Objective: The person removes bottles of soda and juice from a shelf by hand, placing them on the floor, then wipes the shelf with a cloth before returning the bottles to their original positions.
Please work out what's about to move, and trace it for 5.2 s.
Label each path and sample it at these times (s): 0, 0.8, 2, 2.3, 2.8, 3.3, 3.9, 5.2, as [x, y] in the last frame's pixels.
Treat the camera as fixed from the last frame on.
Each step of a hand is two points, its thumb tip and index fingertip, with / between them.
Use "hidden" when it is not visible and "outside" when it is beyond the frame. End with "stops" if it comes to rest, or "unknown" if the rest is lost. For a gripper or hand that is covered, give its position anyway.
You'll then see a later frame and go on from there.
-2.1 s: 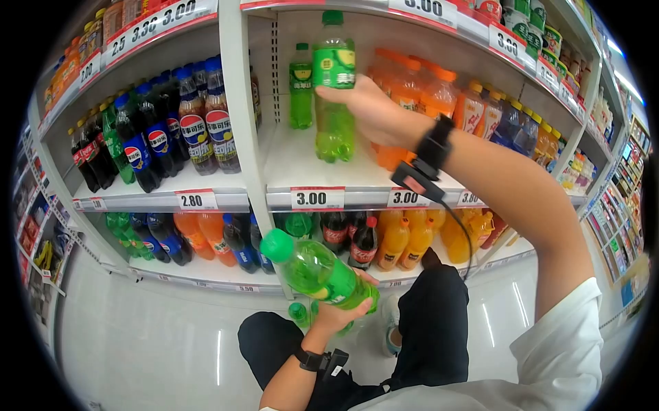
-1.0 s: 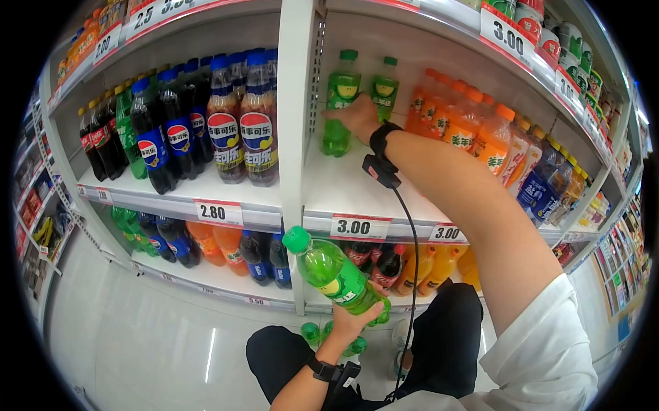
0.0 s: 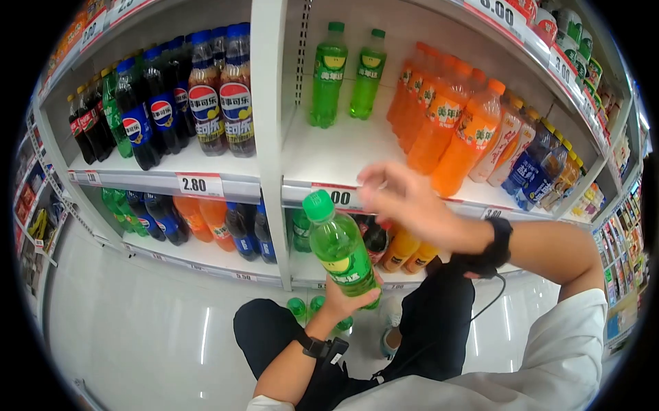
green soda bottle: [343, 250] [369, 233] [368, 82] [369, 82] [372, 77] stops
left hand: [379, 289]/[369, 262] [396, 282]/[374, 250] [358, 260]/[346, 242] [360, 259]/[350, 242] [352, 258]/[345, 245] [283, 256]/[285, 249] [294, 256]/[295, 253] [301, 259]/[303, 256]
right hand: [357, 195]/[360, 179] [369, 271]/[370, 219] [359, 78]/[365, 66] [361, 77]/[372, 64] [369, 91]/[385, 78] [360, 299]/[356, 292] [337, 307]/[335, 294] [347, 325]/[340, 314]

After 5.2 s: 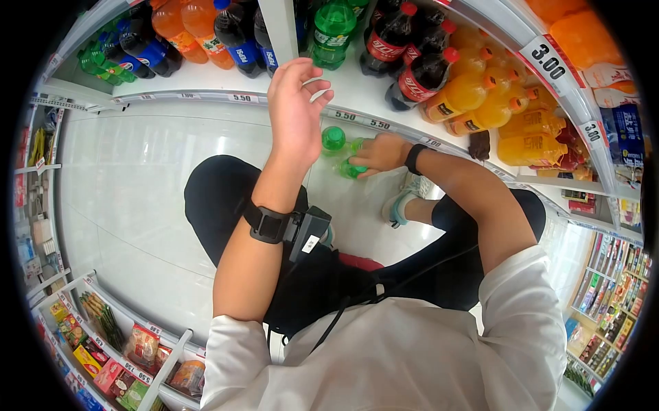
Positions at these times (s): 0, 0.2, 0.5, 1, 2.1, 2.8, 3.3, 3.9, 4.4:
green soda bottle: [358, 149] [359, 150] [379, 179] [541, 249] [615, 114] hidden hidden hidden hidden
green soda bottle: [350, 167] [352, 167] [365, 176] [542, 234] [362, 270] [431, 229] [439, 142] [416, 102] [432, 87]
left hand: [304, 60]/[310, 58] [311, 60]/[315, 59] [324, 67]/[329, 65] [485, 231]/[491, 141] [443, 297]/[431, 129] [454, 227]/[438, 134] [451, 178]/[449, 106] [442, 155]/[430, 93] [458, 159]/[454, 93]
right hand: [361, 175]/[356, 158] [357, 175]/[353, 158] [372, 183]/[375, 164] [556, 207]/[580, 132] unknown

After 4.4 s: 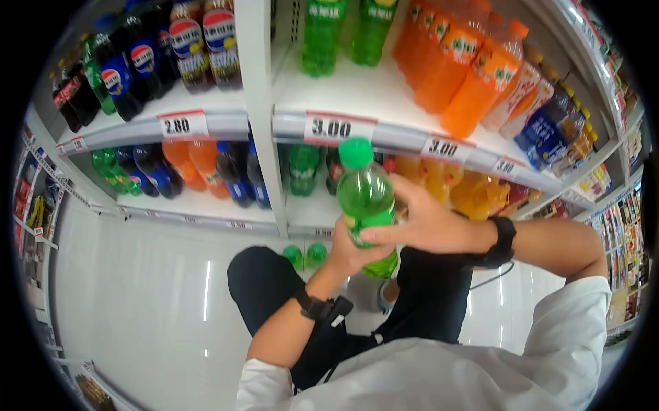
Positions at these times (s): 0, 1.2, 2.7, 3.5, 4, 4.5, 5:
green soda bottle: [368, 209] [404, 13] [375, 59] stops
green soda bottle: [316, 255] [316, 255] [316, 255] [327, 253] [362, 228] [371, 228] [368, 226]
left hand: [392, 240]/[382, 206] [358, 211]/[360, 181] [304, 201]/[312, 185] [322, 251]/[323, 239] [356, 228]/[362, 208] [358, 186]/[347, 170] [337, 203]/[320, 205]
right hand: [365, 235]/[360, 188] outside [464, 35]/[443, 40] [360, 222]/[359, 220] [381, 260]/[347, 231] [381, 249]/[345, 221] [363, 238]/[353, 221]

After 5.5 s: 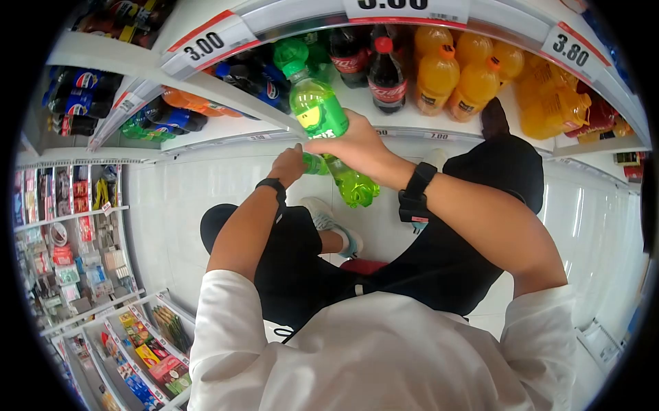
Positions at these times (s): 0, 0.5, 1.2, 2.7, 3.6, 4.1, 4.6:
green soda bottle: [328, 128] [311, 136] [259, 166] [250, 250] [266, 228] [268, 225] [224, 201]
green soda bottle: [313, 163] [253, 165] [69, 238] hidden hidden hidden hidden
left hand: [306, 162]/[300, 150] [230, 148]/[221, 145] [43, 150]/[51, 164] unknown
right hand: [311, 142]/[317, 123] [293, 136]/[295, 134] [255, 113]/[236, 141] [274, 282]/[216, 219] [273, 252]/[246, 218] [275, 255]/[249, 212] [256, 225]/[242, 141]

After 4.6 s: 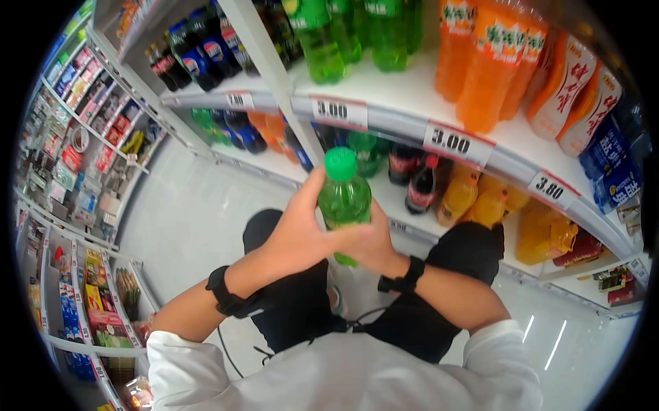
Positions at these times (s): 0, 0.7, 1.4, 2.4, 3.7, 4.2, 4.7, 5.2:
green soda bottle: [345, 206] [304, 174] [328, 22] [363, 16] stops
left hand: [367, 221]/[354, 166] [319, 176]/[275, 113] [359, 30]/outside [390, 10]/outside [340, 192]/[330, 132] [354, 241]/[364, 195] [389, 244]/[399, 207] [456, 255]/[463, 245]
right hand: [324, 236]/[340, 184] [319, 231]/[333, 196] [373, 178]/[361, 167] [349, 194]/[340, 195] outside/[376, 401] outside [628, 203]/[638, 209] [420, 315]/[426, 313]

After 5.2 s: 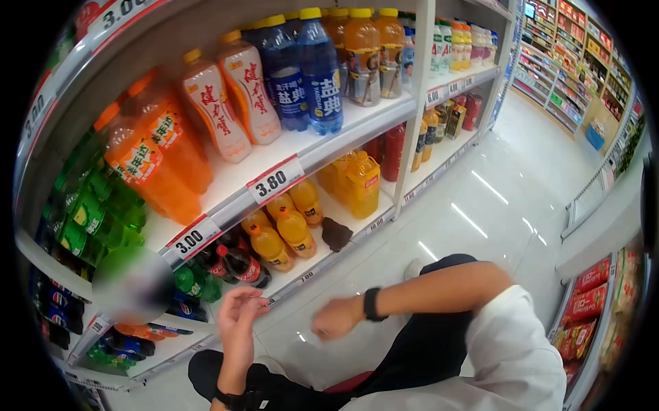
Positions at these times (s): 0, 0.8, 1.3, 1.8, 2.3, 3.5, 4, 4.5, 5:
blue bottle with yellow cap: [320, 74] [320, 74] [320, 74] [320, 74] [320, 74] [329, 225] [341, 263] [319, 283] [318, 292]
red stool: [348, 383] [340, 398] [367, 369] [390, 342] stops
left hand: [255, 297]/[254, 287] [330, 393]/[328, 405] [367, 365]/[366, 381] [351, 312]/[340, 324] [311, 214]/[308, 214] [361, 232]/[326, 203] [339, 252]/[334, 254] [325, 285]/[309, 281] [321, 298]/[310, 292]
right hand: [323, 338]/[328, 331] [345, 366]/[356, 365] [363, 346]/[371, 344] [350, 311]/[355, 311] [330, 96]/[348, 70] [350, 249]/[339, 208] [361, 233]/[360, 224] [364, 216]/[366, 214] [355, 212]/[359, 212]

